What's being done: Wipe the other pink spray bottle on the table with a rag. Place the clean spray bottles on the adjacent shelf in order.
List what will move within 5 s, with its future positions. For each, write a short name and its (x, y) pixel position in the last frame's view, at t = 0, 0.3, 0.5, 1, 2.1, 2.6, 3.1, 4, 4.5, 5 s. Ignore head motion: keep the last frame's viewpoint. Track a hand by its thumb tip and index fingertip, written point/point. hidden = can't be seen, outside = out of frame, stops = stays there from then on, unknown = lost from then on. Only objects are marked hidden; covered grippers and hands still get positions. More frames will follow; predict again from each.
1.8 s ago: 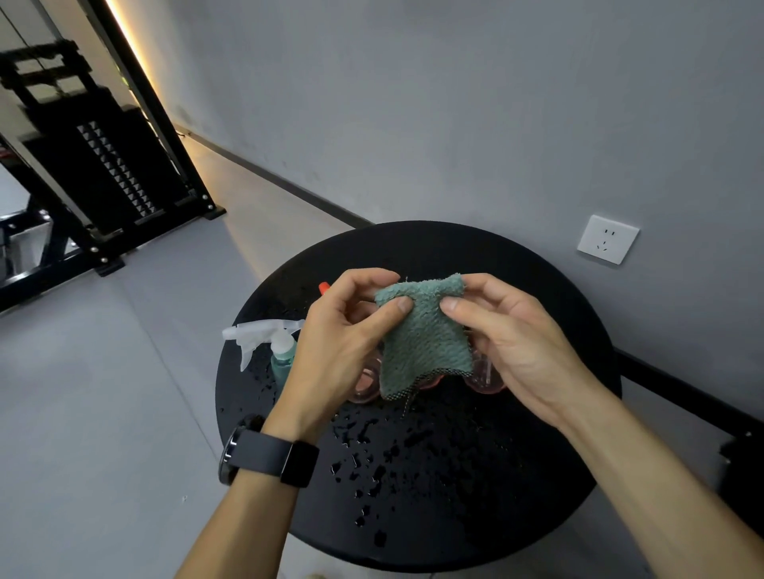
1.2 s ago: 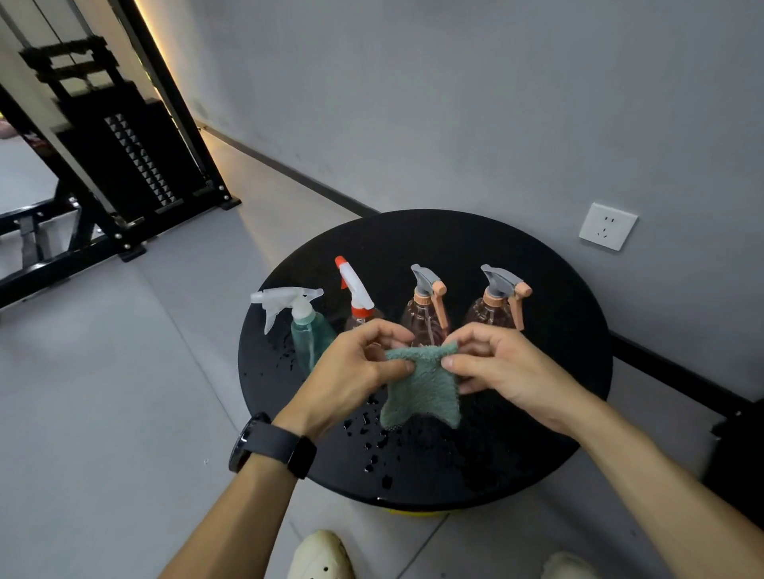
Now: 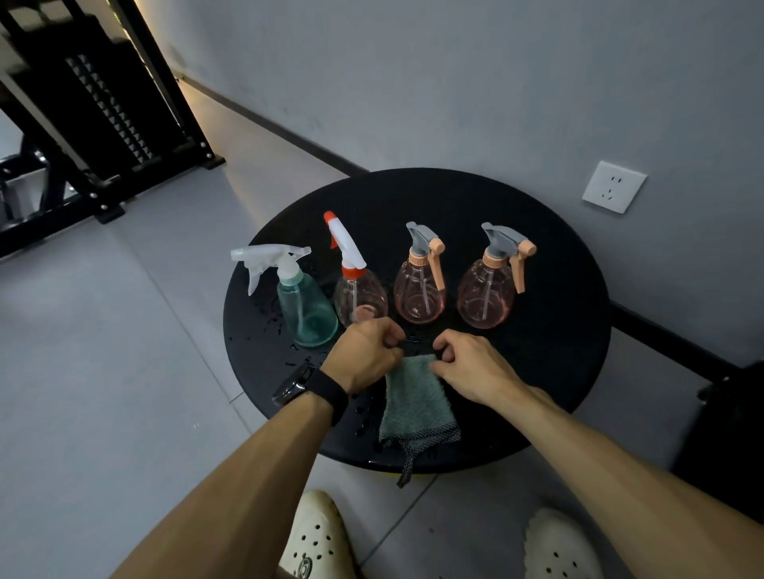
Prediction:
pink spray bottle with grey and peach trigger: (488, 284) (488, 284) (488, 284) (487, 286) (699, 354) hidden hidden outside outside hidden
left hand: (397, 349)/(401, 336) (422, 336)/(424, 321) (436, 328)/(438, 314) (443, 298)/(444, 290) (573, 320)/(572, 299) outside outside outside outside unknown
right hand: (432, 360)/(434, 343) (475, 333)/(483, 324) (519, 271)/(549, 255) (477, 248)/(491, 211) (703, 265)/(660, 220) unknown

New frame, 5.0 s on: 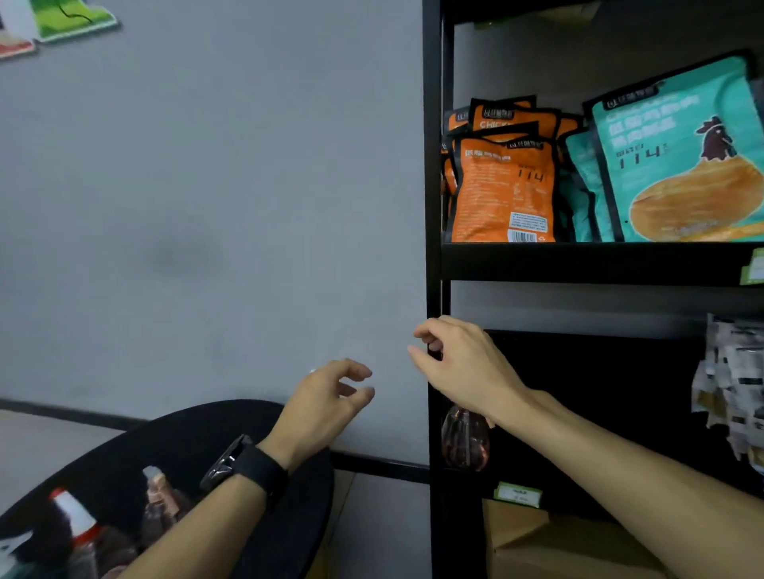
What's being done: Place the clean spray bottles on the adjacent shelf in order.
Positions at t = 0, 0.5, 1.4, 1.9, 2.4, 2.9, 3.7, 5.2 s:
pink spray bottle with grey and peach trigger: (162, 506) (162, 506) (162, 506) (158, 517) (168, 510) (208, 472) (315, 453) (528, 433)
left hand: (371, 386)/(372, 376) (208, 417)/(191, 377) (131, 535)/(125, 510) (132, 533)/(126, 512) (130, 522)/(127, 502) (160, 470)/(151, 447) (283, 439)/(271, 407) (497, 434)/(496, 412)
right hand: (412, 341)/(412, 328) (256, 413)/(270, 371) (164, 503)/(175, 469) (141, 498)/(157, 491) (153, 485)/(169, 484) (191, 446)/(206, 442) (302, 418)/(312, 419) (523, 405)/(526, 402)

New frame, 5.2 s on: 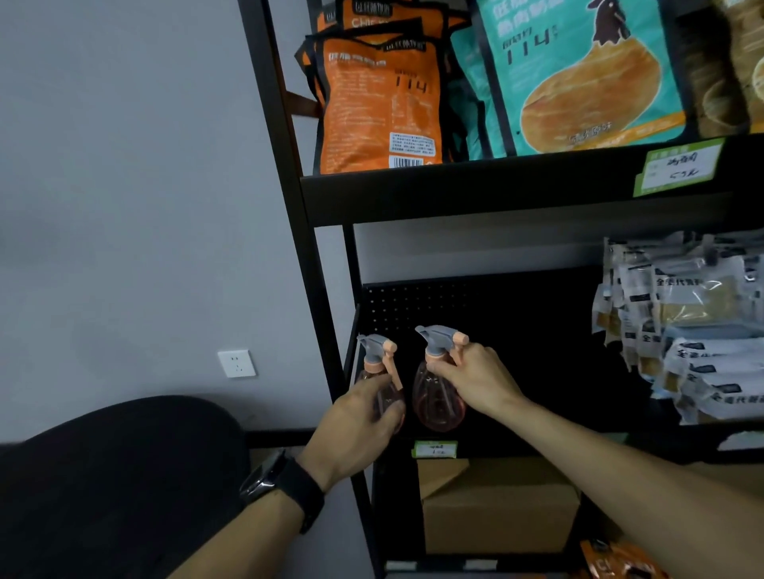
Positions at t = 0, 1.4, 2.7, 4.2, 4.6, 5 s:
pink spray bottle with grey and peach trigger: (438, 388) (425, 394) stops
left hand: (401, 398)/(401, 373) (380, 383)/(378, 359) (38, 435)/(31, 386) outside outside outside
right hand: (431, 360)/(435, 355) (416, 373)/(423, 365) (107, 423)/(174, 343) outside outside outside

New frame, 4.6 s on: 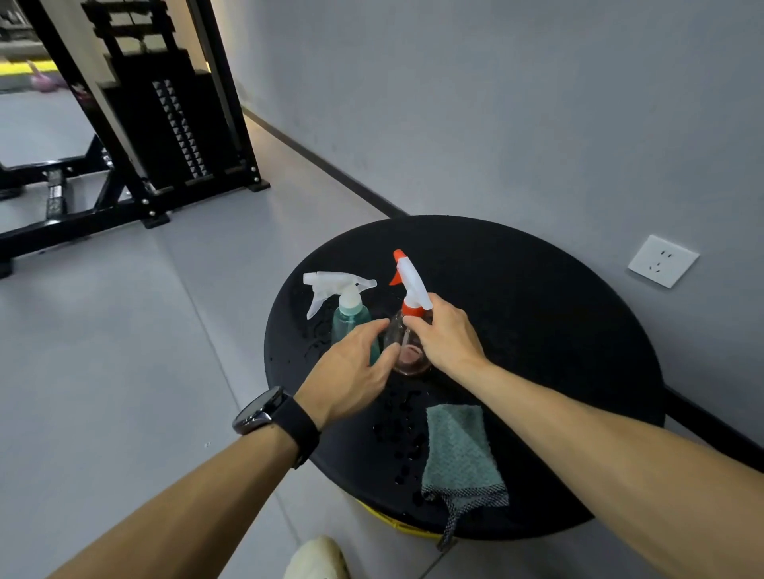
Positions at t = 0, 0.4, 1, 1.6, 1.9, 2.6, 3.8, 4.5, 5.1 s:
pink spray bottle with red and white trigger: (411, 333) (466, 316) outside hidden hidden hidden hidden hidden hidden
left hand: (397, 342)/(389, 314) (419, 326)/(407, 296) (697, 307)/(646, 242) outside unknown
right hand: (407, 312)/(411, 304) (460, 291)/(464, 281) (737, 271)/(736, 263) outside unknown

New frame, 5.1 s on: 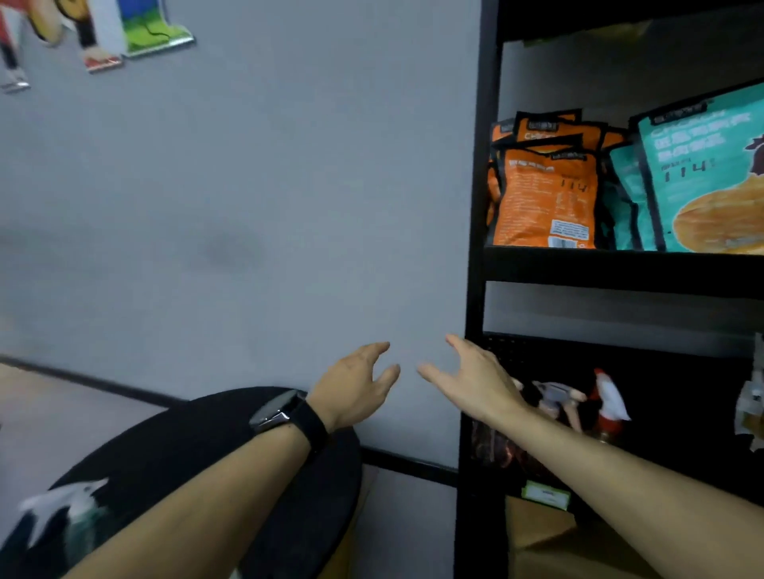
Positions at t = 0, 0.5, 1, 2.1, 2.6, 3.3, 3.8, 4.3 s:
teal spray bottle with white trigger: (84, 528) (84, 528) (84, 528) (71, 535) (111, 464) (291, 392) (450, 378) (630, 385)
left hand: (396, 362)/(387, 337) (187, 426)/(180, 400) (44, 505)/(56, 498) (45, 574)/(44, 563) (62, 488)/(62, 473) (236, 378)/(231, 356) (382, 348)/(375, 324) (546, 348)/(545, 332)
right hand: (419, 359)/(440, 334) (206, 420)/(242, 375) (111, 502)/(139, 459) (66, 518)/(82, 512) (106, 440)/(118, 437) (282, 358)/(292, 361) (427, 341)/(435, 343) (579, 342)/(584, 349)

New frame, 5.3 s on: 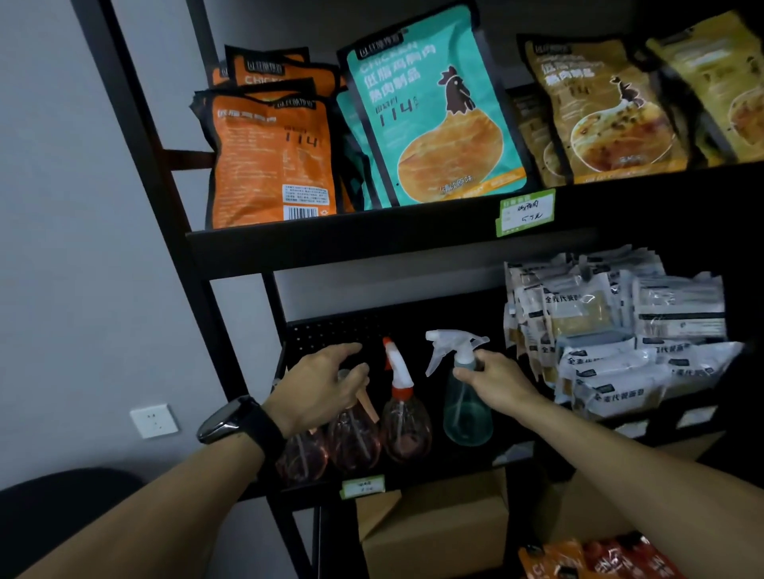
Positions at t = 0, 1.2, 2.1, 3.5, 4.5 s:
pink spray bottle with grey and peach trigger: (302, 451) (302, 451) (292, 448) (284, 448) (284, 457)
pink spray bottle with grey and peach trigger: (355, 433) (355, 433) (342, 433) stops
pink spray bottle with red and white trigger: (405, 418) (405, 418) (405, 418) (405, 418) (375, 427)
teal spray bottle with white trigger: (467, 400) (406, 408) stops
left hand: (365, 359)/(360, 335) (311, 357)/(307, 334) (301, 397)/(296, 387) (269, 403)/(289, 379) (320, 393)/(314, 336)
right hand: (455, 367)/(461, 371) (467, 387)/(476, 381) (332, 370)/(336, 384) (339, 381)/(337, 377) (382, 330)/(390, 344)

